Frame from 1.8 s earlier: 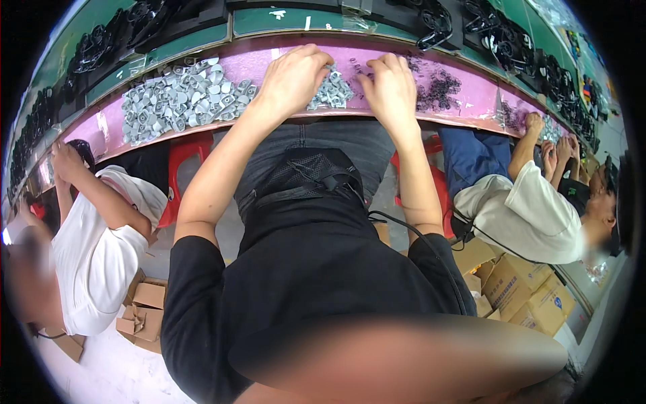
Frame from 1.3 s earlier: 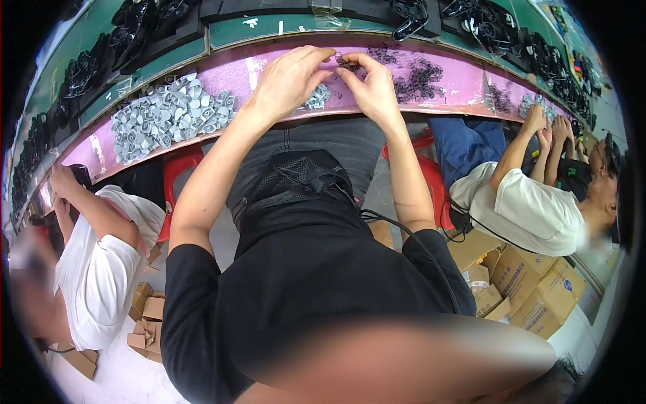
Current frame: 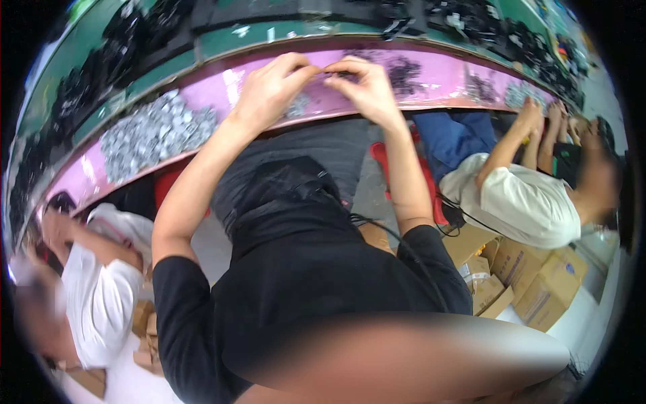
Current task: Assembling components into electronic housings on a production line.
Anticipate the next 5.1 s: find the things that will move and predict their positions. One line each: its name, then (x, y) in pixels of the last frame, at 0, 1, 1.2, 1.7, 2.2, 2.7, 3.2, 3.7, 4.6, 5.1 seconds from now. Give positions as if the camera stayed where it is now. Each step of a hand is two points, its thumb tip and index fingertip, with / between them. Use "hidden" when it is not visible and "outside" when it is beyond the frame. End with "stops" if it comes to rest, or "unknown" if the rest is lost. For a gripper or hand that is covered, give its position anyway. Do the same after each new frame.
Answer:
tangled clump of small black springs: (340, 75) (320, 73) (323, 67) (315, 75) (317, 73) (324, 72) (320, 77) (311, 80) (301, 81) (325, 88)
left hand: (306, 82)/(313, 69) (287, 79)/(285, 75) (281, 75)/(274, 71) (302, 83)/(302, 72) (296, 70)/(294, 77) (301, 81)/(296, 75) (301, 83)/(293, 76) (289, 70)/(295, 73) (287, 82)/(295, 83) (301, 87)/(284, 73)
right hand: (327, 82)/(324, 72) (304, 81)/(304, 71) (312, 71)/(313, 65) (318, 77)/(316, 68) (315, 79)/(315, 67) (319, 80)/(318, 63) (316, 84)/(314, 72) (307, 84)/(307, 73) (303, 80)/(300, 77) (305, 84)/(304, 84)

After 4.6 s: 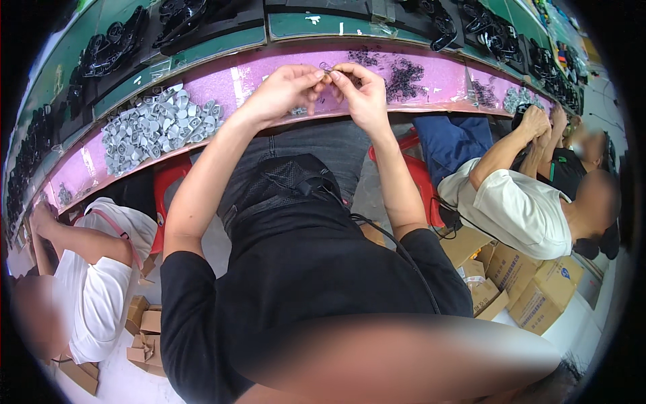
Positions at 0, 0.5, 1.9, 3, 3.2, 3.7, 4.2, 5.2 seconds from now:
tangled clump of small black springs: (331, 75) (352, 84) (347, 88) (339, 86) (334, 86) (333, 82) (319, 88) (324, 93)
left hand: (320, 74)/(325, 76) (332, 79)/(315, 66) (325, 87)/(316, 77) (319, 83)/(312, 71) (316, 88)/(314, 75) (312, 81)/(318, 96) (310, 93)/(312, 81) (314, 97)/(313, 85)
right hand: (333, 74)/(330, 72) (334, 79)/(331, 79) (333, 85)/(335, 81) (331, 83)/(328, 80) (335, 80)/(329, 80) (336, 83)/(335, 79) (322, 88)/(312, 90) (328, 92)/(321, 95)

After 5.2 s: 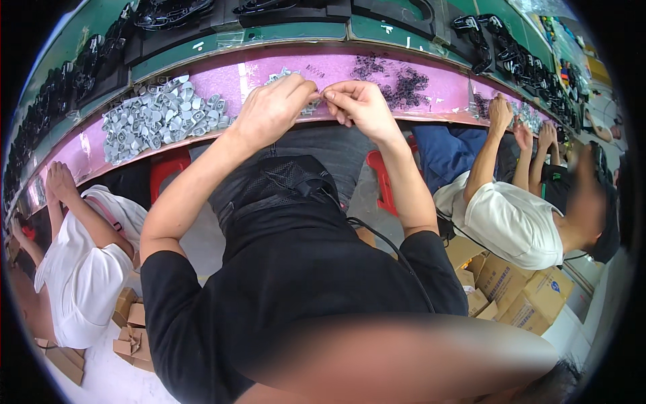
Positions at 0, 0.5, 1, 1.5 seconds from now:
left hand: (313, 100)/(312, 88) (308, 87)/(314, 109) (311, 103)/(313, 91) (299, 84)/(303, 108)

